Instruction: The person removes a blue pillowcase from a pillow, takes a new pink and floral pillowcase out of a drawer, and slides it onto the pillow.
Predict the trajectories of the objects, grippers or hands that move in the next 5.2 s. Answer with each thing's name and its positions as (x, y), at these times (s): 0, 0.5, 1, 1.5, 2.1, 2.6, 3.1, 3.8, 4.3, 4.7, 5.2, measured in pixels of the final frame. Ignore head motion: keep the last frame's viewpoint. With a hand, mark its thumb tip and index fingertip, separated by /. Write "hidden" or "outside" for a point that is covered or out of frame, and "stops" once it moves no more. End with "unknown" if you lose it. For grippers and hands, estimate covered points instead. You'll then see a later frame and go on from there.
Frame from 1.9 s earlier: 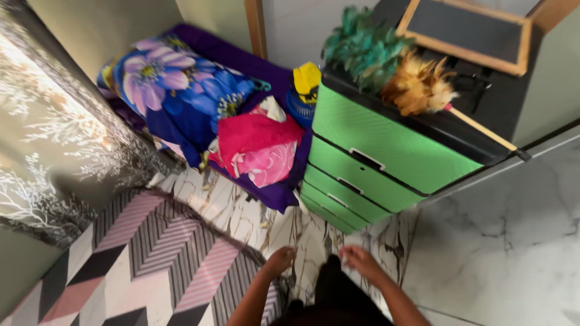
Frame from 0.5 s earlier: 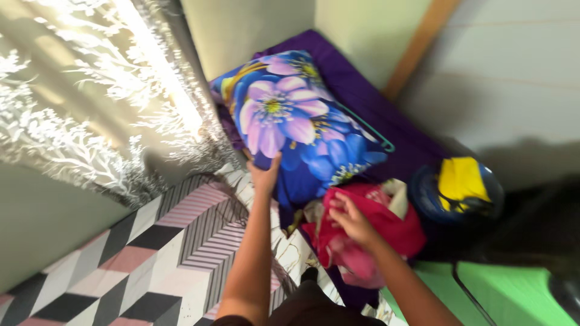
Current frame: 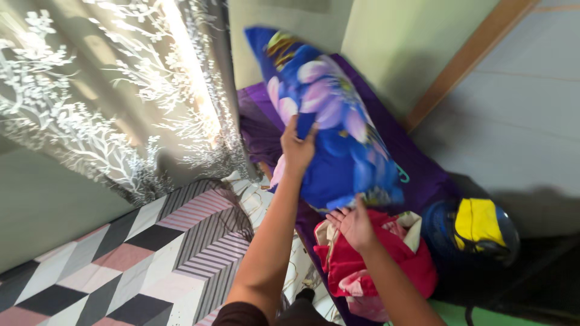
blue floral pillowcase: (331, 127) (273, 231) outside outside outside outside outside outside outside outside outside
left hand: (316, 125)/(300, 115) (213, 287)/(192, 269) outside outside outside outside outside outside outside outside outside
right hand: (361, 194)/(339, 194) (357, 220)/(349, 209) outside outside outside outside outside outside outside outside outside

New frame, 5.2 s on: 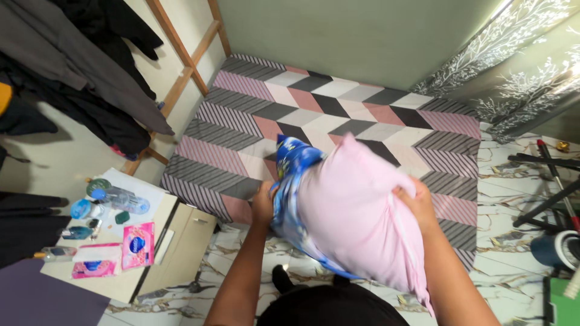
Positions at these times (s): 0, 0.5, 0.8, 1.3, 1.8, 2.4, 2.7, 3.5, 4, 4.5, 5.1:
blue floral pillowcase: (292, 186) (343, 250) (312, 245) (283, 215) (285, 212) (295, 213) (344, 200) (308, 185) (337, 253) (278, 204) (284, 198)
light pink pillow: (362, 216) (353, 191) (373, 207) (343, 239) (367, 245) (437, 253) (412, 234) (372, 212) (364, 200) (355, 246) (343, 255)
left hand: (270, 188)/(272, 179) (318, 236)/(306, 208) (325, 221)/(321, 204) (269, 212)/(260, 198) (239, 186)/(243, 186) (238, 156)/(239, 161) (320, 201)/(318, 205) (285, 199)/(285, 197) (312, 213)/(312, 205) (308, 218)/(310, 202) (261, 196)/(260, 199)
right hand: (393, 190)/(388, 183) (392, 177)/(380, 171) (396, 214)/(414, 187) (338, 235)/(342, 212) (379, 249)/(381, 225) (516, 248)/(518, 249) (465, 201)/(446, 196) (440, 188)/(420, 181) (421, 204)/(403, 202) (339, 234)/(352, 205) (360, 270)/(356, 248)

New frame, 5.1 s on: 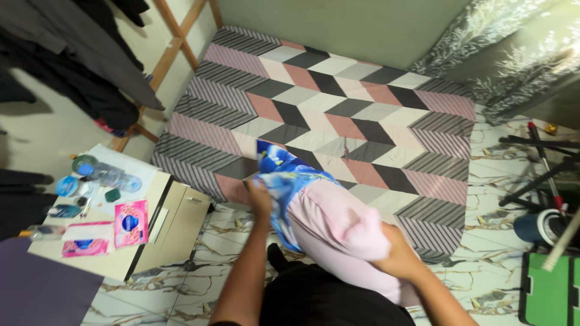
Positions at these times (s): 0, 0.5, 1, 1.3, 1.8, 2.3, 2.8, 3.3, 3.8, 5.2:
blue floral pillowcase: (283, 181) (300, 171) (306, 144) (341, 145) (304, 185) (252, 190) (264, 180) (240, 193) (234, 221) (251, 186)
light pink pillow: (344, 235) (384, 225) (388, 203) (391, 209) (405, 226) (345, 215) (339, 222) (346, 227) (371, 222) (311, 168)
left hand: (260, 179)/(259, 182) (279, 174)/(271, 167) (317, 215)/(311, 207) (326, 209)/(317, 201) (332, 195)/(333, 187) (297, 195)/(291, 185) (255, 189)/(249, 180) (204, 191)/(198, 190) (209, 220)/(202, 220) (242, 186)/(240, 188)
right hand: (361, 250)/(358, 229) (428, 212)/(426, 196) (444, 184)/(432, 176) (446, 191)/(428, 180) (413, 225)/(439, 202) (325, 226)/(321, 205) (343, 234)/(338, 213) (390, 250)/(385, 236) (387, 232)/(390, 223) (319, 200)/(315, 195)

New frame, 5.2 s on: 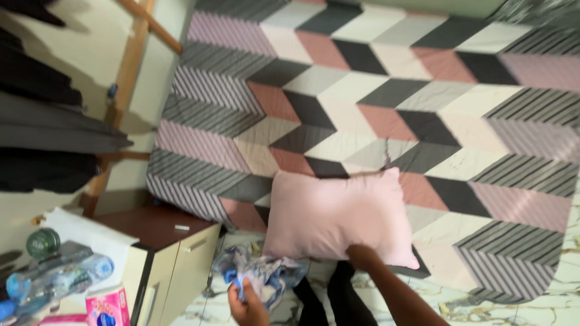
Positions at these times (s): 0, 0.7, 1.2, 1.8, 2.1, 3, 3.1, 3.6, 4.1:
blue floral pillowcase: (258, 274) outside outside outside outside hidden outside outside outside
light pink pillow: (338, 217) outside outside outside hidden hidden hidden hidden hidden
left hand: (245, 281)/(243, 279) outside outside outside outside outside outside outside outside
right hand: (352, 261)/(346, 252) outside outside outside outside outside outside outside outside

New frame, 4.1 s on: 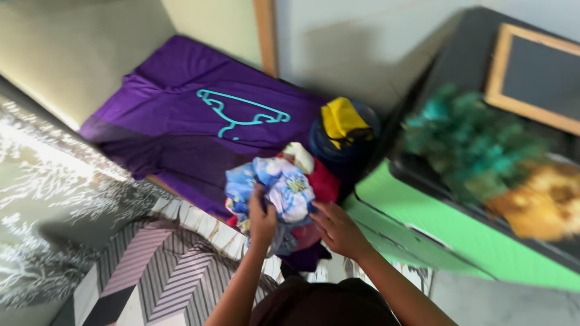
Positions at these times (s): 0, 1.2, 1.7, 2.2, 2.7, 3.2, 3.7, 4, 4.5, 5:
blue floral pillowcase: (270, 192) (292, 204) stops
green plastic drawer: (410, 245) (385, 218) (372, 252) (366, 254) (367, 237) (381, 221) (441, 264) (441, 264) (402, 228) (481, 240)
pink and green floral pillowcase: hidden hidden (384, 228) (354, 217) (505, 316) (413, 258) (429, 274) (443, 301) (406, 311) (391, 280)
left hand: (271, 203)/(263, 187) (369, 226)/(370, 212) (344, 256)/(347, 249) (349, 266)/(346, 259) (364, 246)/(365, 243) (361, 235)/(366, 235) (379, 249)/(376, 235) outside/(439, 318) (371, 234)/(359, 214) (377, 230)/(370, 215)
right hand: (319, 229)/(314, 215) (418, 278)/(404, 266) (416, 283)/(412, 274) (362, 235)/(364, 218) outside (401, 264)/(436, 240) (477, 286)/(477, 278) (430, 317)/(439, 297) (413, 318)/(413, 293) (397, 293)/(395, 278)

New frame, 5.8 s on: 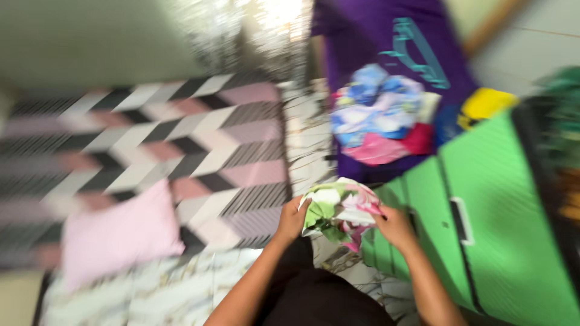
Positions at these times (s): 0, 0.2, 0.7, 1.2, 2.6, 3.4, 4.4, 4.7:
pink and green floral pillowcase: (340, 211) (300, 223) (192, 273) (45, 310) hidden outside outside outside
left hand: (309, 200)/(312, 203) (262, 219)/(278, 224) (156, 311)/(145, 287) (38, 320)/(58, 302) outside outside outside outside
right hand: (373, 215)/(373, 212) (335, 207)/(336, 203) (223, 206)/(218, 210) (40, 307)/(5, 288) unknown

